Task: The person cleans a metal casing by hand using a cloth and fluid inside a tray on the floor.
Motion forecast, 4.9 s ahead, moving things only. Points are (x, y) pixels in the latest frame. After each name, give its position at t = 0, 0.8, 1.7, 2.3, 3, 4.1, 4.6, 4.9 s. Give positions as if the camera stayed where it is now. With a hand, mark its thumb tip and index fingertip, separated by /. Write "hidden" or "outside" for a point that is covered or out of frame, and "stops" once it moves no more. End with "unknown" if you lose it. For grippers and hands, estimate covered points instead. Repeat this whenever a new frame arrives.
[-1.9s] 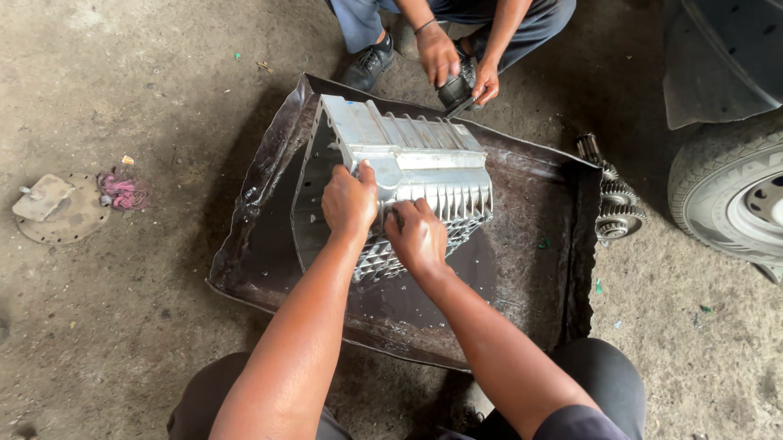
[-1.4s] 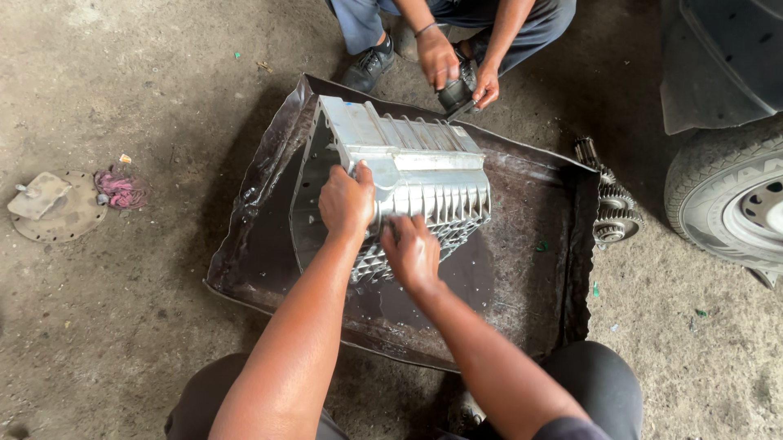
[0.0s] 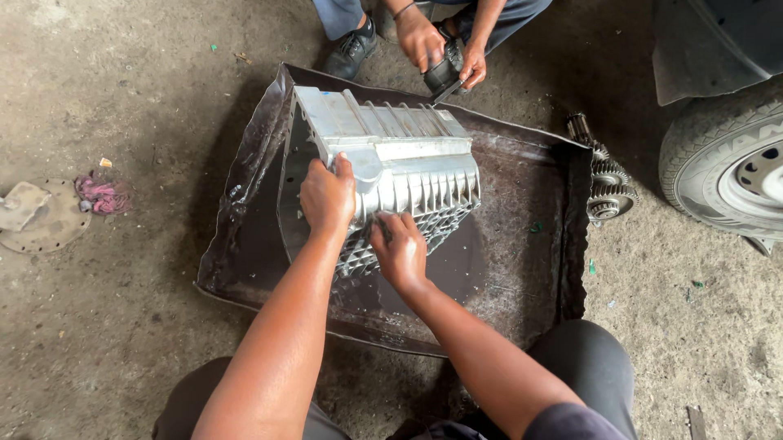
dirty cleaning cloth: (379, 227) (360, 216) (362, 216) (364, 230) (359, 228) (365, 216) (364, 218) (361, 227)
right hand: (374, 226)/(379, 215) (356, 220)/(360, 212) (356, 223)/(359, 213) (359, 233)/(361, 222) (357, 232)/(357, 218) (358, 222)/(360, 214) (356, 219)/(358, 210) (359, 229)/(361, 220)

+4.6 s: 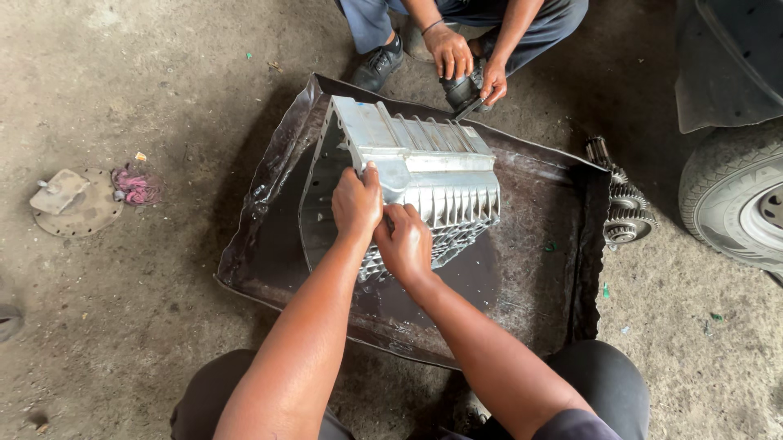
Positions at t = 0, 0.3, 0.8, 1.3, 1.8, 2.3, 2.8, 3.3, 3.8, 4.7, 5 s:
dirty cleaning cloth: (388, 221) (385, 230) (390, 226) (384, 232) (388, 239) (385, 230) (385, 218) (385, 221) (401, 278) (444, 301) (428, 314)
left hand: (372, 163)/(362, 178) (372, 163)/(362, 178) (372, 164)/(363, 181) (369, 164)/(361, 180) (370, 164)/(361, 178) (370, 164)/(360, 180) (368, 164)/(359, 182) (366, 163)/(357, 181) (363, 164)/(355, 180) (351, 167)/(344, 187) (353, 165)/(348, 183)
right hand: (381, 222)/(383, 213) (383, 231)/(385, 223) (384, 231)/(387, 223) (380, 238)/(384, 227) (382, 237)/(386, 229) (382, 229)/(385, 223) (377, 221)/(382, 216) (375, 223)/(379, 214) (396, 280)/(399, 271) (438, 323)/(433, 306) (420, 315)/(420, 314)

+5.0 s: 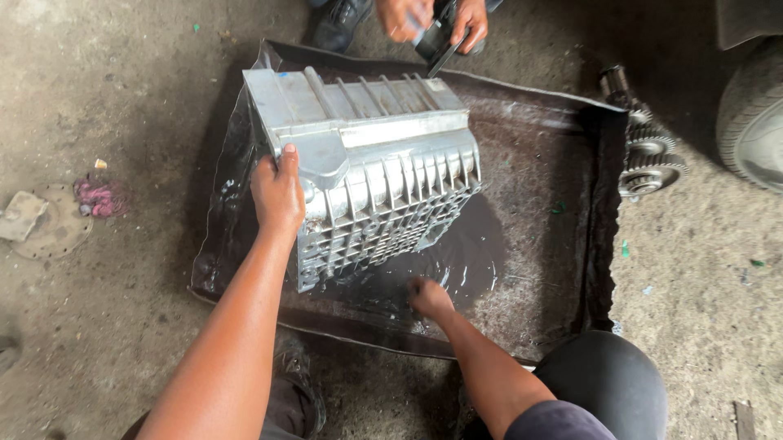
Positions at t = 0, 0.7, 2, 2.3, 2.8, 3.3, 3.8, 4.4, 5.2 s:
dirty cleaning cloth: (418, 288) (318, 190) (322, 232) (323, 225) (329, 233) (317, 243) (317, 246) (321, 265) (331, 234)
left hand: (291, 145)/(294, 166) (300, 136)/(301, 153) (301, 137)/(303, 150) (303, 137)/(303, 148) (304, 139)/(306, 152) stops
right hand: (410, 291)/(411, 289) (318, 220)/(314, 187) (321, 252)/(324, 212) (324, 248)/(326, 196) (331, 253)/(333, 212) (311, 263)/(325, 206) (309, 269)/(322, 210) (314, 283)/(327, 217) (336, 262)/(335, 212)

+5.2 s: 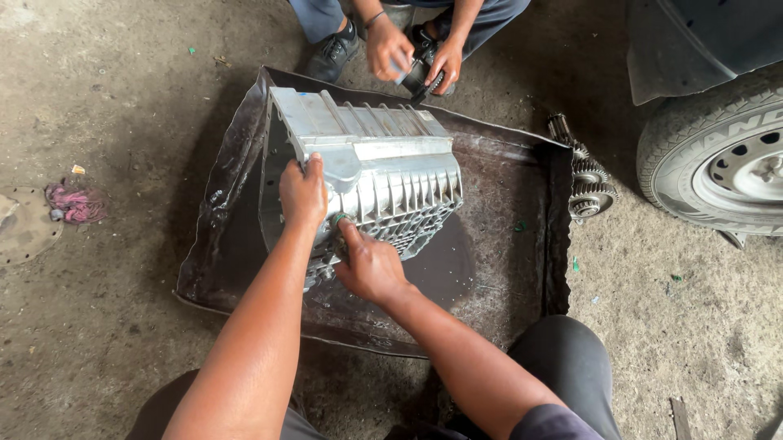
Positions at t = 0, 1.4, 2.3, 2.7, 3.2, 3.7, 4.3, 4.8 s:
dirty cleaning cloth: (339, 238) (434, 285) (381, 223) (372, 224) (372, 210) (375, 214) (380, 243) (368, 242)
left hand: (317, 153)/(313, 167) (296, 160)/(300, 163) (310, 152)/(305, 168) (314, 152)/(310, 167) (315, 149)/(308, 165) (313, 151)/(308, 167) (319, 154)/(314, 169) (322, 157)/(315, 173)
right hand: (342, 264)/(343, 218) (423, 308)/(428, 285) (377, 202)/(393, 186) (378, 229)/(371, 207) (371, 216)/(379, 194) (386, 221)/(372, 212) (379, 223)/(369, 206) (379, 219)/(376, 207)

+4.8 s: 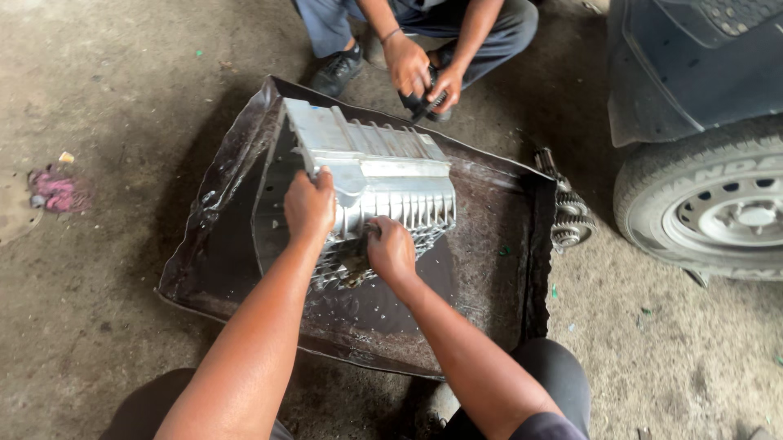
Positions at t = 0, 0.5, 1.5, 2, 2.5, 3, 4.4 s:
dirty cleaning cloth: (361, 254) (390, 245) (384, 239) (384, 237) (382, 221) (374, 245) (373, 246)
right hand: (374, 233)/(372, 222) (398, 231)/(395, 221) (392, 226)/(389, 216) (389, 229)/(388, 223) (389, 208)/(390, 199) (381, 229)/(385, 220) (380, 225)/(380, 219)

